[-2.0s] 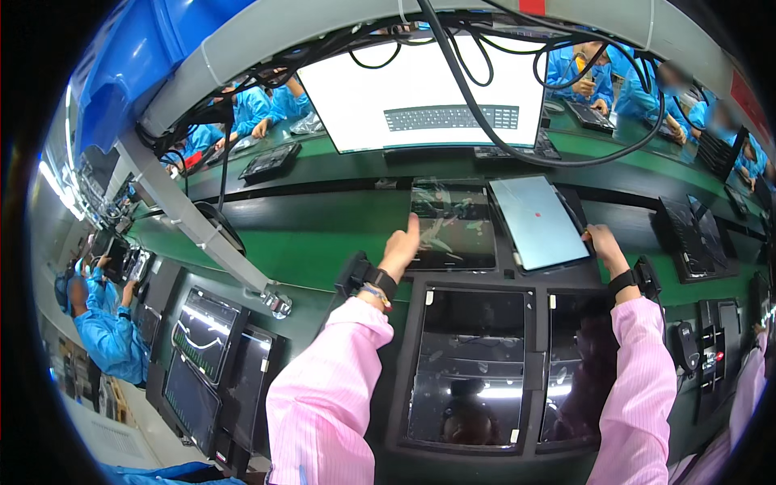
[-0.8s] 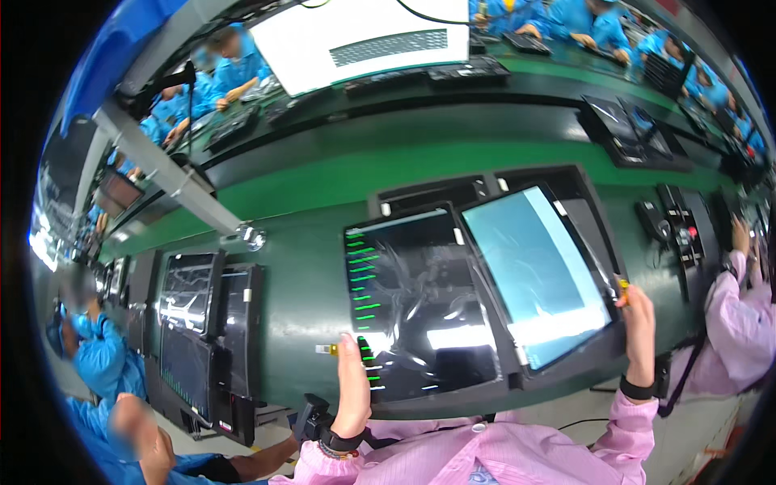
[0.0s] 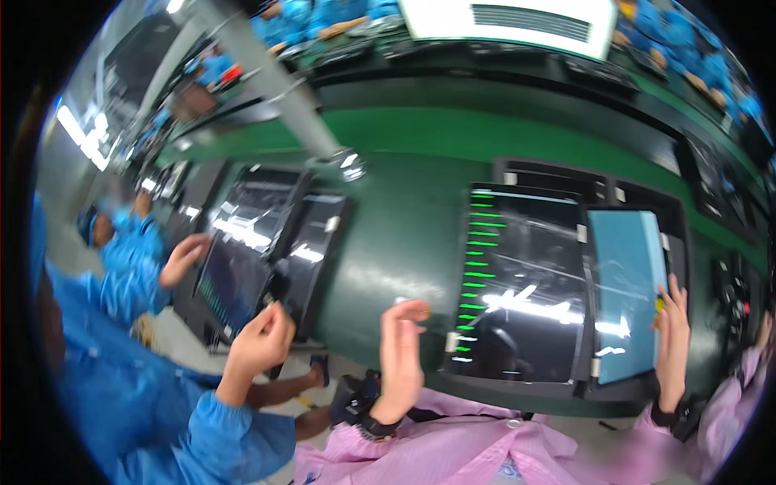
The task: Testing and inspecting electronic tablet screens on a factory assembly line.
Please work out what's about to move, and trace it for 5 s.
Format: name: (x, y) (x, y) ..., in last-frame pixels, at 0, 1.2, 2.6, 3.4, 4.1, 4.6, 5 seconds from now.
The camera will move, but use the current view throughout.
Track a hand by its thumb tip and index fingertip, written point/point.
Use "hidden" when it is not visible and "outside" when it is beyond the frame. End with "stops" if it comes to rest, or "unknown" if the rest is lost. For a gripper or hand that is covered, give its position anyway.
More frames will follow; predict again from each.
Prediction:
black foam tray: (587, 297) (574, 296) (578, 291) (603, 243) stops
black tablet with protective film: (521, 285) (518, 288) (520, 284) (549, 239) stops
black tablet with protective film: (627, 293) (623, 294) (629, 294) (640, 242) stops
small yellow test dongle: (660, 304) (703, 293) (691, 359) (701, 288) (681, 276) (651, 261) (450, 256)
left hand: (404, 321)/(418, 303) (390, 339)/(408, 325) (453, 336)/(444, 303) (512, 292)/(485, 254) (525, 292)/(495, 256) (377, 336)/(378, 317) (319, 361)/(321, 348)
right hand: (665, 314)/(662, 291) (704, 301)/(705, 278) (695, 363)/(680, 361) (706, 295)/(693, 294) (717, 283)/(706, 283) (647, 276)/(633, 268) (449, 263)/(445, 264)

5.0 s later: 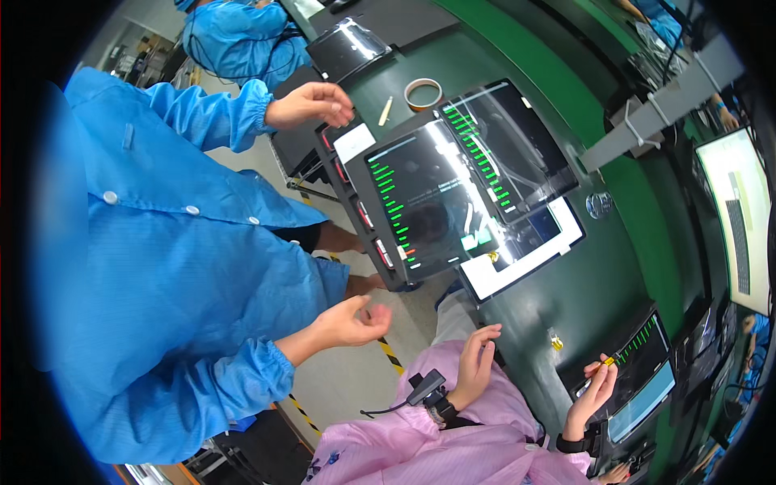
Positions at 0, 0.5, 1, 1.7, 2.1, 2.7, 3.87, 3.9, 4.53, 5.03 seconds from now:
small yellow test dongle: (609, 361) (567, 327) (555, 318) (536, 301) (507, 267) (515, 312) hidden hidden hidden hidden
left hand: (490, 345)/(497, 334) (477, 316)/(486, 309) (472, 309)/(478, 301) (429, 266)/(406, 231) (474, 266)/(473, 217) (477, 269)/(488, 217) (693, 299)/(692, 289) (693, 303)/(692, 294) (693, 269)/(687, 254) (669, 229)/(673, 209)
right hand: (607, 367)/(601, 357) (569, 335)/(555, 341) (556, 323)/(568, 306) (519, 295)/(529, 290) (489, 254)/(497, 259) (511, 321)/(508, 324) (672, 408)/(665, 405) (673, 403)/(665, 401) (673, 365)/(667, 364) (679, 327)/(673, 328)

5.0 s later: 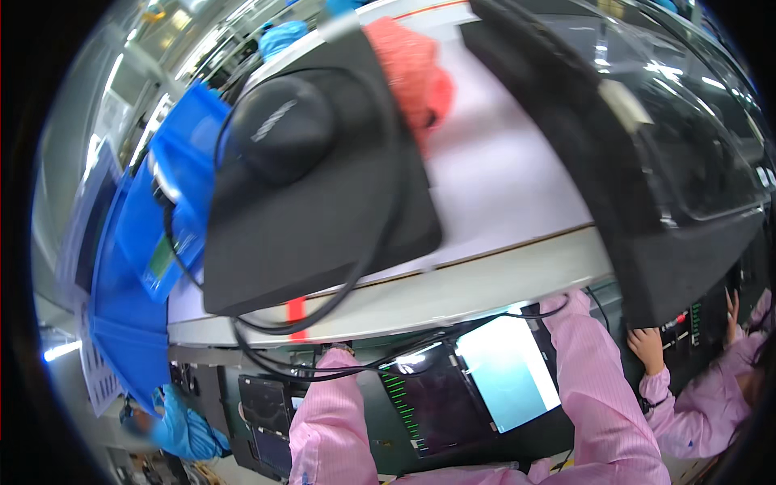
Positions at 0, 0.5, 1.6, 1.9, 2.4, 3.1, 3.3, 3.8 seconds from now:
black foam tray: (467, 388) (467, 388) (467, 388) (459, 403) (455, 389) (458, 413) stops
black tablet with protective film: (430, 398) (430, 398) (430, 398) (409, 412) (403, 403) (406, 420) stops
black tablet with protective film: (508, 371) (508, 371) (508, 371) (509, 385) (510, 362) (508, 388) stops
small yellow test dongle: hidden hidden (497, 464) (452, 472) (453, 473) (455, 473) stops
left hand: (340, 295)/(324, 288) (316, 369)/(301, 362) (349, 384)/(353, 368) (377, 344)/(383, 340) (376, 347)/(378, 334) (434, 453)/(442, 439) (447, 461)/(453, 445) (446, 449)/(451, 443)
right hand: (495, 238)/(497, 244) (509, 247)/(508, 253) (509, 456)/(504, 451) (460, 462)/(455, 459) (449, 458)/(445, 453) (463, 452)/(461, 444) (463, 444)/(460, 438) (493, 449)/(493, 441)

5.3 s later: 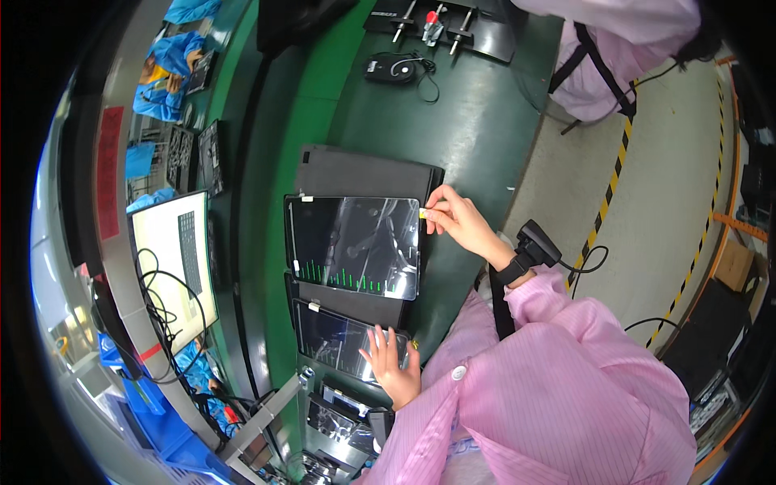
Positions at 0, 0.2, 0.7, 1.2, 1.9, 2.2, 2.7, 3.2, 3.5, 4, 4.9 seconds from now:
black foam tray: (352, 304) (352, 304) (352, 304) (352, 304) (352, 304) (352, 304) (352, 304) (352, 304) (352, 304) (363, 284) (361, 308)
black tablet with protective film: (343, 341) (343, 341) (343, 341) (343, 341) (343, 341) (343, 341) (343, 341) (343, 341) (343, 341) (359, 328) (349, 349)
black tablet with protective film: (354, 246) (354, 246) (354, 246) (354, 246) (354, 246) (354, 246) (354, 246) (354, 246) (354, 246) (361, 228) (366, 266)
left hand: (405, 348)/(392, 331) (423, 261)/(403, 239) (430, 217)/(412, 204) (437, 212)/(419, 195) (376, 399)/(364, 392) (397, 392)/(381, 383) (359, 383)/(341, 379) (387, 370)/(369, 371) (372, 377)/(371, 365) (357, 366)/(373, 344) (298, 352)/(292, 338)
right hand: (428, 210)/(430, 207) (424, 210)/(431, 201) (449, 181)/(446, 182) (448, 161)/(445, 165) (402, 256)/(377, 199) (402, 249)/(381, 202) (404, 193)/(400, 153) (407, 146)/(409, 124) (403, 117)/(413, 117) (388, 111)/(406, 127) (307, 248)/(300, 239)

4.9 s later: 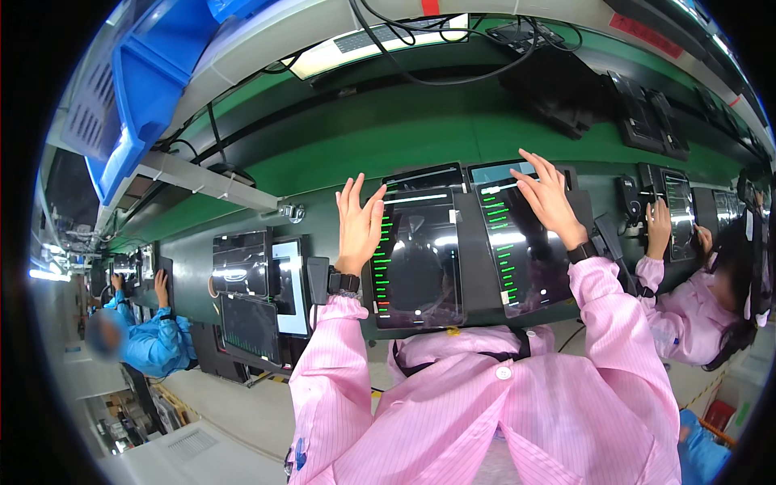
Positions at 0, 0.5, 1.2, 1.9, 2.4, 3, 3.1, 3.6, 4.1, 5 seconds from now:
small yellow test dongle: (453, 331) (453, 331) (452, 329) (457, 354) (339, 263) stops
small yellow test dongle: hidden hidden hidden hidden hidden (370, 300) (372, 304) (451, 333) (454, 330) (457, 324)
left hand: (379, 203)/(384, 188) (378, 233)/(372, 211) (407, 323)/(374, 284) (427, 327)/(427, 290) (353, 310)/(352, 302) (371, 301)/(371, 294) (368, 308)/(363, 305) (444, 337)/(444, 327) (455, 340)/(458, 338) (460, 332)/(462, 332)
right hand: (523, 185)/(517, 173) (541, 202)/(537, 186) (459, 338)/(457, 332) (455, 361)/(446, 364) (332, 289)/(358, 288) (486, 331)/(481, 325) (481, 317)/(474, 313) (472, 310)/(464, 308) stops

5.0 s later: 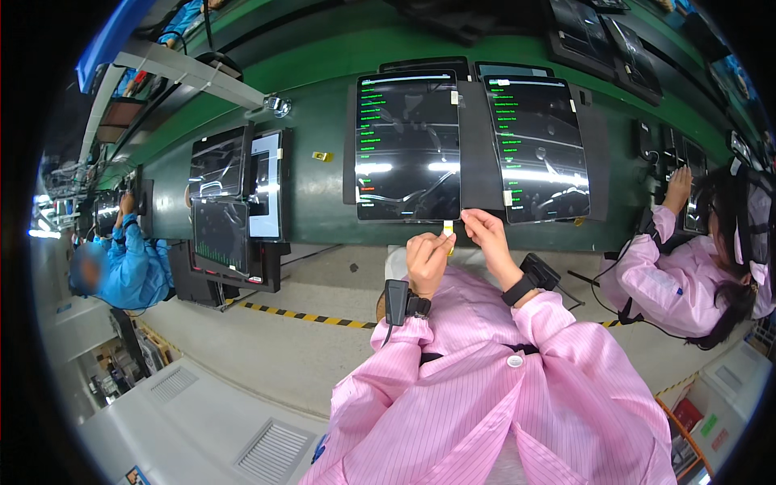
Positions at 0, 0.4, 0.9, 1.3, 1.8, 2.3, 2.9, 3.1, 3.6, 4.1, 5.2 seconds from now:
left hand: (451, 239)/(453, 238) (450, 238)/(452, 236) (441, 235)/(447, 208) (437, 227)/(445, 209) (436, 229)/(444, 211) (439, 231)/(441, 195) (372, 195)/(359, 165) (374, 195)/(356, 163) (351, 169)/(349, 153) (345, 114)/(343, 100) (382, 114)/(385, 112)
right hand: (465, 214)/(458, 215) (466, 215)/(458, 216) (464, 215)/(457, 216) (461, 216)/(453, 217) (460, 217)/(454, 218) (470, 218)/(463, 220) (481, 220)/(469, 239) (482, 220)/(468, 238) (541, 239)/(521, 232) (599, 177)/(593, 175) (517, 95)/(513, 85)

